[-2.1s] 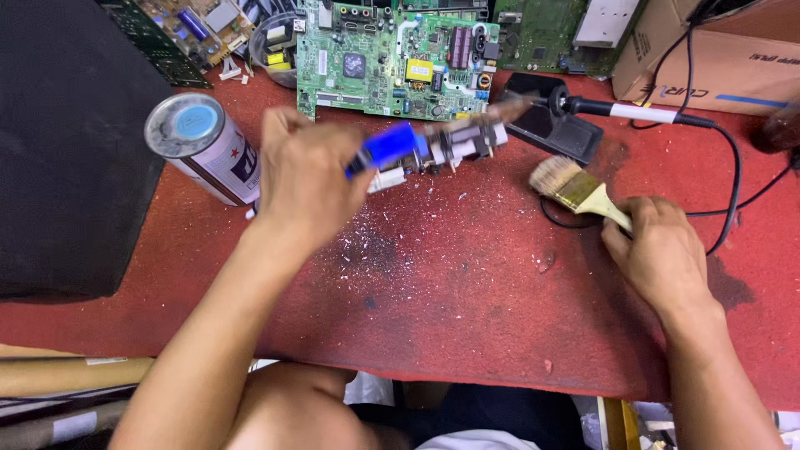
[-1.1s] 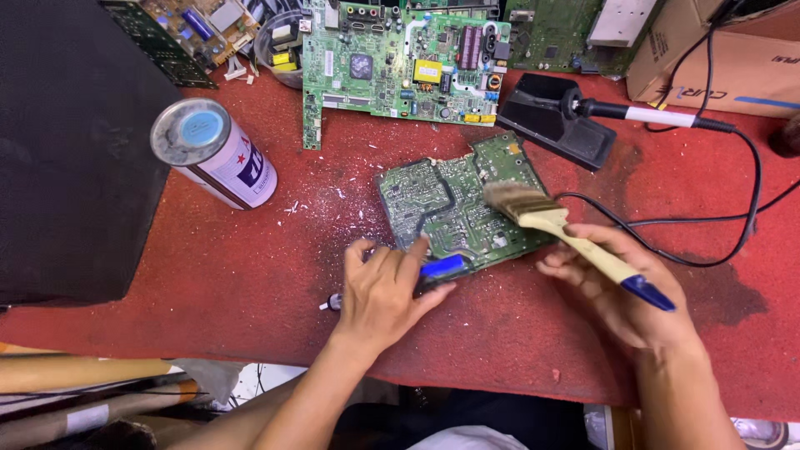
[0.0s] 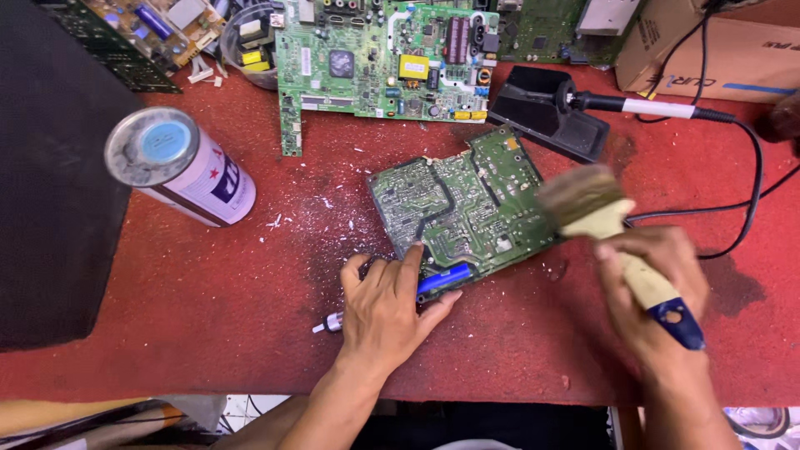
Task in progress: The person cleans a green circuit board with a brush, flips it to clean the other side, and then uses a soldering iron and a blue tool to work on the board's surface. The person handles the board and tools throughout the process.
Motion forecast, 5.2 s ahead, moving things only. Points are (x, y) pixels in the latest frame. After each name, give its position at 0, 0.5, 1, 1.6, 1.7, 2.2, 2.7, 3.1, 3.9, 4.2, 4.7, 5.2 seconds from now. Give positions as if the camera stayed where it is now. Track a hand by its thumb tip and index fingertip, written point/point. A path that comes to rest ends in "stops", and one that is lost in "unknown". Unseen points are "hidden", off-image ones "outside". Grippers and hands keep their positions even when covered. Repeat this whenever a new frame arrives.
paintbrush with cream and blue handle: (620, 251) (546, 237) (498, 208) (460, 167) (445, 186) (472, 203) (555, 207) (539, 246) (600, 269) (636, 252) (617, 251) (515, 268)
left hand: (459, 290)/(417, 248) (459, 288)/(421, 250) (453, 285)/(419, 251) (446, 284)/(415, 293) (446, 283)/(416, 293) (441, 292)/(420, 284) (443, 291)/(424, 275) (443, 295)/(424, 275) (440, 295)/(423, 276) (441, 294)/(425, 277) (432, 292)/(423, 274) (423, 289)/(418, 290)
right hand: (605, 246)/(606, 246) (539, 258)/(525, 248) (477, 216)/(479, 200) (442, 171)/(447, 157) (427, 193)/(425, 173) (451, 215)/(448, 196) (534, 207)/(534, 195) (518, 249)/(518, 229) (579, 272)/(574, 260) (616, 242)/(617, 237) (600, 249)/(597, 239) (490, 280)/(488, 259)

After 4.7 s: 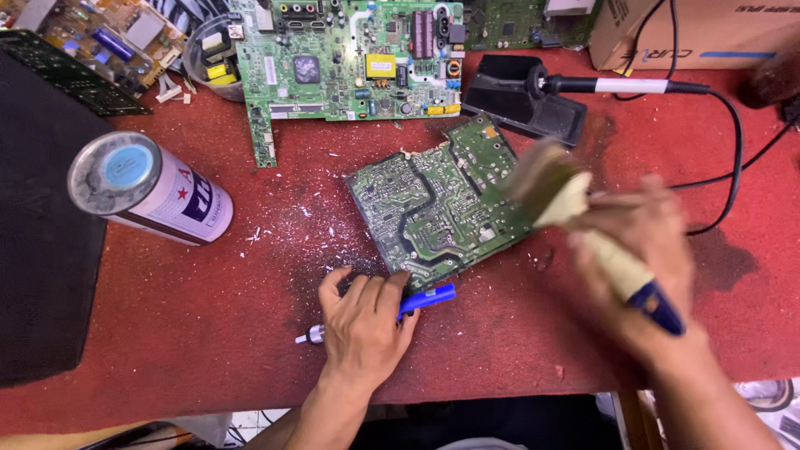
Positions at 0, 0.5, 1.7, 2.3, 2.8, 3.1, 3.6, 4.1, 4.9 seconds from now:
paintbrush with cream and blue handle: (595, 238) (493, 264) (503, 227) (524, 260) (512, 317) (559, 242) (560, 187) (546, 126) (622, 240)
blue and silver desoldering pump: (376, 316) (375, 316) (294, 236) (291, 246) stops
left hand: (416, 294)/(404, 277) (405, 292)/(400, 294) (319, 202)/(268, 176) (428, 313)/(340, 189) (427, 310)/(342, 189) (428, 310)/(344, 189) (424, 307)/(349, 190) (401, 287)/(334, 185) (389, 264)/(371, 235)
right hand: (578, 237)/(574, 227) (469, 279)/(465, 257) (463, 231)/(471, 236) (491, 264)/(490, 263) (479, 319)/(475, 311) (529, 237)/(532, 233) (537, 181)/(538, 174) (521, 125)/(525, 118) (585, 231)/(583, 230)

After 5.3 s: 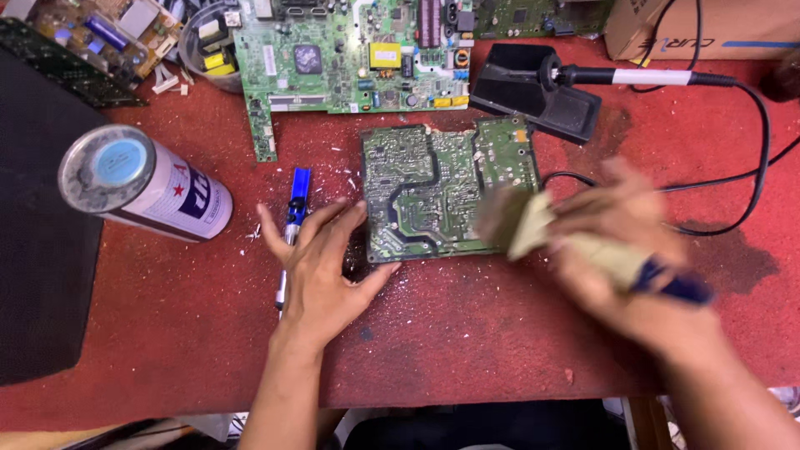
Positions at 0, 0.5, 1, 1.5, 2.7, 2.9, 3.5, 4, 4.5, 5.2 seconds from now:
green and tan circuit board: (451, 191) (449, 194) (450, 194) (447, 193) (446, 191) (447, 189) (452, 186) (455, 186) (461, 182) (405, 164)
paintbrush with cream and blue handle: (589, 249) (526, 239) (437, 187) (404, 142) (517, 170) (520, 174) (572, 211) (576, 243) (657, 230) (673, 214)
left hand: (399, 262)/(363, 207) (411, 272)/(348, 199) (411, 273)/(350, 200) (409, 271)/(353, 202) (448, 296)/(376, 214) (455, 309)/(390, 221) (454, 303)/(383, 235) (431, 283)/(417, 196) (389, 251)/(390, 253) (297, 176)/(308, 169)
right hand: (554, 254)/(550, 243) (497, 246)/(490, 247) (415, 195)/(414, 182) (393, 158)/(394, 133) (499, 172)/(510, 163) (508, 177)/(519, 167) (554, 220)/(545, 211) (550, 251)/(541, 251) (636, 217)/(633, 215) (657, 203)/(667, 197)

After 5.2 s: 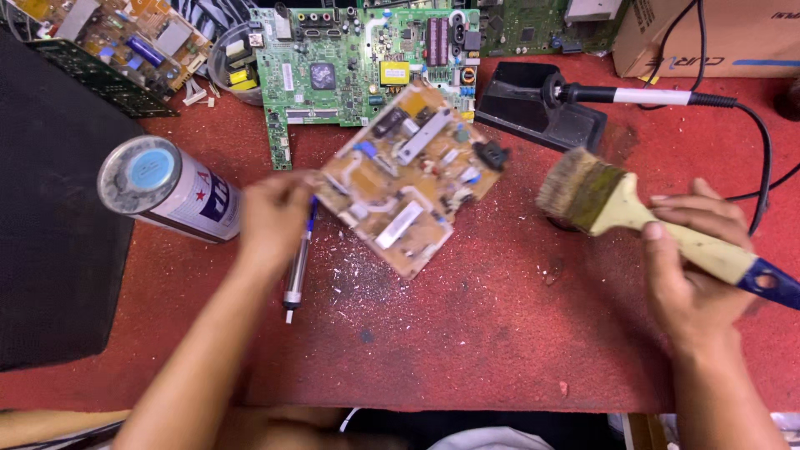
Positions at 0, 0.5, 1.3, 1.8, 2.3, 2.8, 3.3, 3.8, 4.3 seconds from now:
green and tan circuit board: (410, 175) (425, 178) (432, 206) (432, 211) (427, 210) stops
paintbrush with cream and blue handle: (669, 231) (609, 221) (593, 231) (513, 183) (539, 168) (590, 159) (614, 211) (523, 181) (503, 171)
left hand: (310, 184)/(320, 177) (403, 244)/(375, 223) (391, 254)/(393, 225) (380, 242)/(385, 243) (354, 232)/(324, 170) (372, 247)/(330, 174) (349, 227)/(323, 170) (366, 241)/(326, 175) (371, 242)/(327, 176)
right hand: (653, 221)/(663, 215) (604, 239)/(616, 231) (582, 237)/(588, 224) (512, 214)/(497, 192) (535, 197)/(519, 175) (571, 172)/(568, 162) (579, 195)/(584, 207) (510, 193)/(511, 184) (496, 191)/(509, 178)

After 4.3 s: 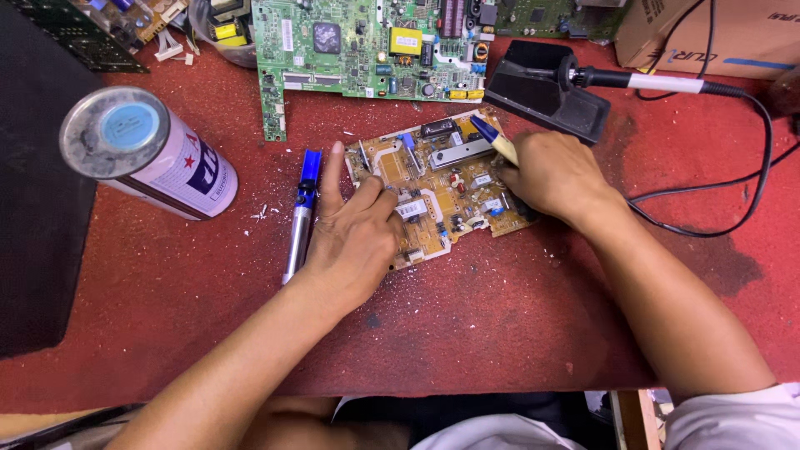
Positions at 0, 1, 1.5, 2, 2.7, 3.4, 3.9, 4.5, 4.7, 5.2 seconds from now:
paintbrush with cream and blue handle: (512, 154) (641, 133) (619, 147) (604, 146) (617, 154) (610, 104) (546, 107) (560, 122) (549, 113) (516, 98)
left hand: (385, 221)/(336, 148) (389, 225)/(334, 146) (384, 218)/(331, 145) (410, 229)/(392, 233) (400, 228)/(389, 224) (382, 217)/(368, 181) (397, 233)/(394, 221) (388, 234)/(392, 227) (386, 228)/(390, 243) (399, 231)/(413, 204)
right hand: (506, 174)/(517, 162) (624, 95)/(609, 125) (608, 107)/(600, 140) (598, 117)/(597, 150) (599, 123)/(597, 158) (584, 71)/(580, 104) (522, 90)/(525, 97) (531, 102)/(535, 117) (515, 96)/(524, 110) (478, 91)/(493, 92)

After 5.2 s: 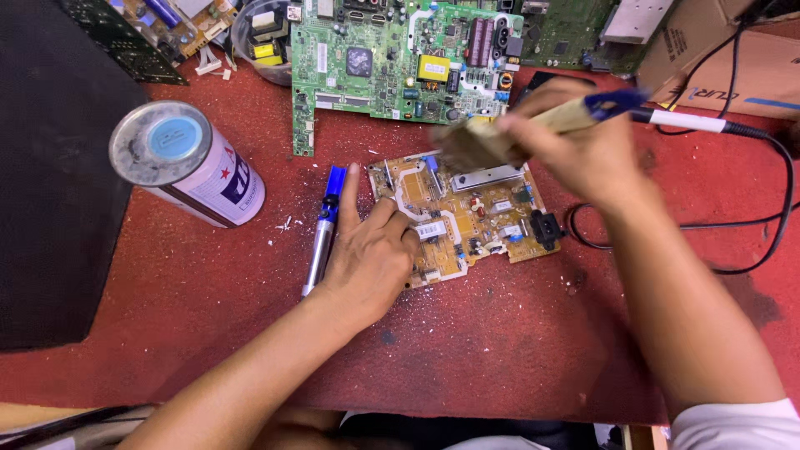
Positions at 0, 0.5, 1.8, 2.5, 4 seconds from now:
paintbrush with cream and blue handle: (535, 126) (488, 144) (480, 182) (484, 166) (550, 280)
left hand: (413, 247)/(428, 222) (458, 339)/(440, 310) (469, 402)/(461, 306) (461, 395)/(461, 304) (448, 428)/(460, 306)
right hand: (498, 118)/(513, 120) (465, 119)/(477, 137) (450, 164)/(467, 179) (445, 182)/(463, 179) (530, 265)/(533, 272)

